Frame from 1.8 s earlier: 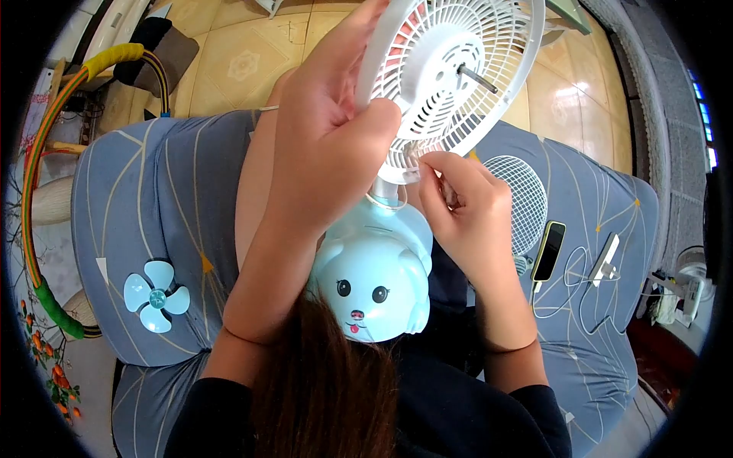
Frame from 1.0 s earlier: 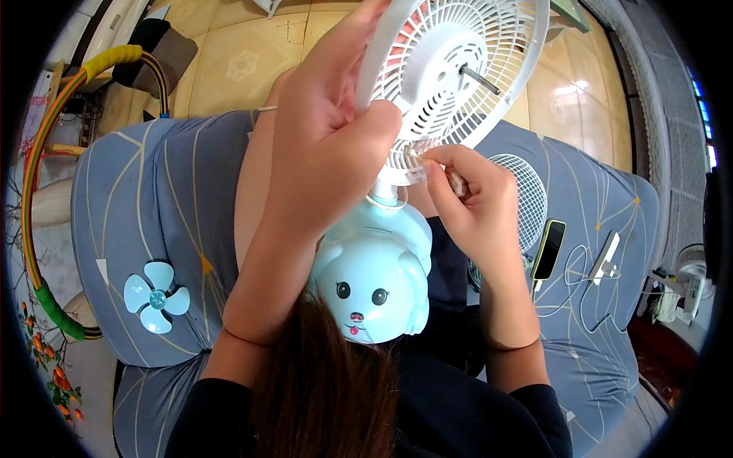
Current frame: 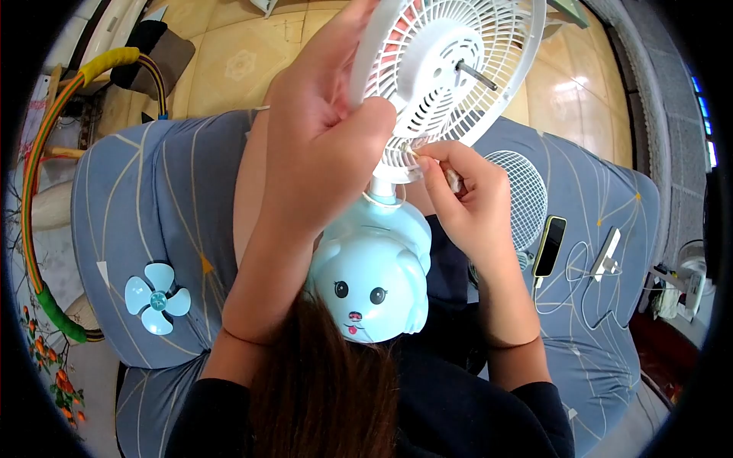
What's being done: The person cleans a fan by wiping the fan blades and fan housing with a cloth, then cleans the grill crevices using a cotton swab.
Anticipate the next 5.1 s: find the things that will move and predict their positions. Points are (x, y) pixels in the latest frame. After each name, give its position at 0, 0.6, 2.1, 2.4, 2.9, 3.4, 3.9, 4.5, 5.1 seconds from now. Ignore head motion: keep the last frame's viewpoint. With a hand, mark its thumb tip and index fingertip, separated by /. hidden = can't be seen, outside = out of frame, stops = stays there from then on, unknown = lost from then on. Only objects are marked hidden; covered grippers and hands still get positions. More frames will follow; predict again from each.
white desk fan with blue dog-shaped base: (399, 158) (402, 161) (411, 139) (412, 135) (414, 143) (425, 145) (414, 147) (406, 154) (406, 175)
cotton swab: (433, 164) (437, 163) (437, 158) (431, 161) (434, 171) (436, 170) (432, 166) (464, 160) (449, 187)
left hand: (356, 101)/(372, 9) (388, 112)/(386, 1) (384, 88)/(400, 2) (390, 66)/(416, 12) (414, 87)/(434, 33) (419, 120)/(436, 61) (402, 138)/(416, 90) (393, 133)/(411, 83) (391, 163)/(403, 106)
right hand: (427, 163)/(422, 157) (433, 167)/(431, 160) (434, 161)/(435, 154) (438, 166)/(436, 161) (439, 175)/(434, 173) (441, 174)/(434, 169) (439, 171)/(431, 161) (466, 165)/(464, 161) (440, 188)/(445, 182)

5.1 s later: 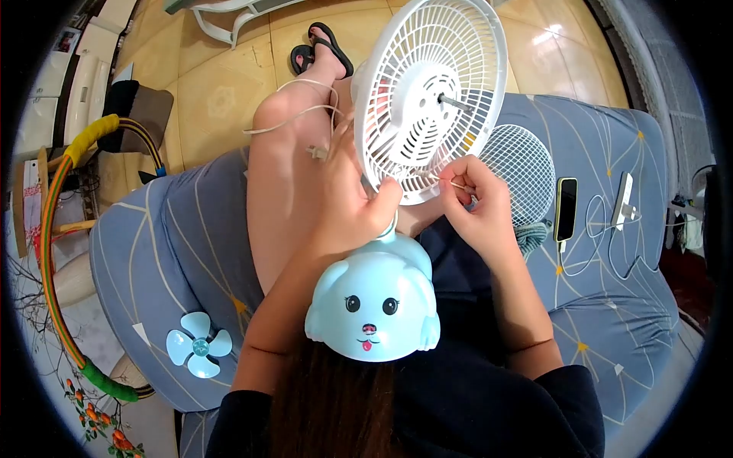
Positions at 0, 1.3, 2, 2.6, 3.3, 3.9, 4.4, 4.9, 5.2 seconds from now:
white desk fan with blue dog-shaped base: (405, 187) (408, 190) (406, 183) (408, 182) (460, 157) (521, 147) (514, 156) (522, 174) (504, 189)
cotton swab: (451, 183) (439, 191) (437, 184) (475, 145) (560, 95) (599, 84) (598, 98) (637, 157) (558, 161)
left hand: (389, 177)/(386, 118) (391, 177)/(394, 119) (387, 170)/(392, 115) (387, 173)/(387, 113) (386, 113)/(385, 49) outside (385, 46)/(388, 27) (435, 71)/(413, 37) (444, 83)/(425, 49)
right hand: (443, 186)/(447, 180) (429, 193)/(433, 184) (429, 186)/(430, 179) (479, 144)/(474, 143) (574, 100)/(554, 84) (610, 91)/(600, 79) (610, 107)/(607, 102) (622, 167)/(644, 154) (527, 166)/(555, 147)

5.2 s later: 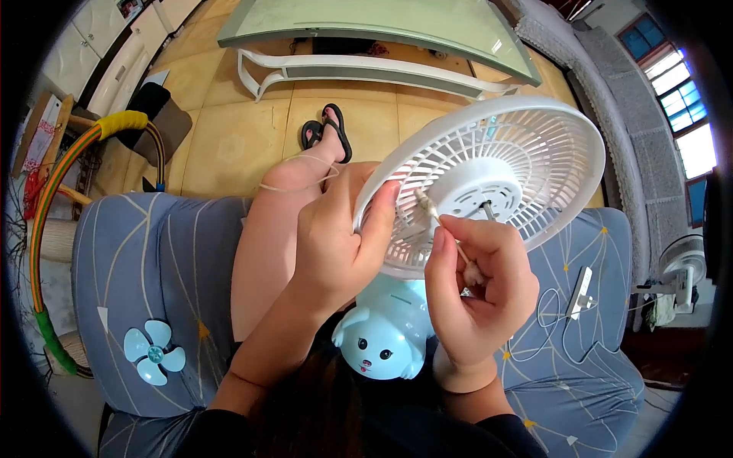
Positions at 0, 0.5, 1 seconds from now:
white desk fan with blue dog-shaped base: (419, 254) (433, 234) (405, 250)
cotton swab: (449, 237) (424, 231) (431, 222)
right hand: (431, 239)/(445, 228) (413, 224)/(416, 215) (420, 213)/(425, 205)

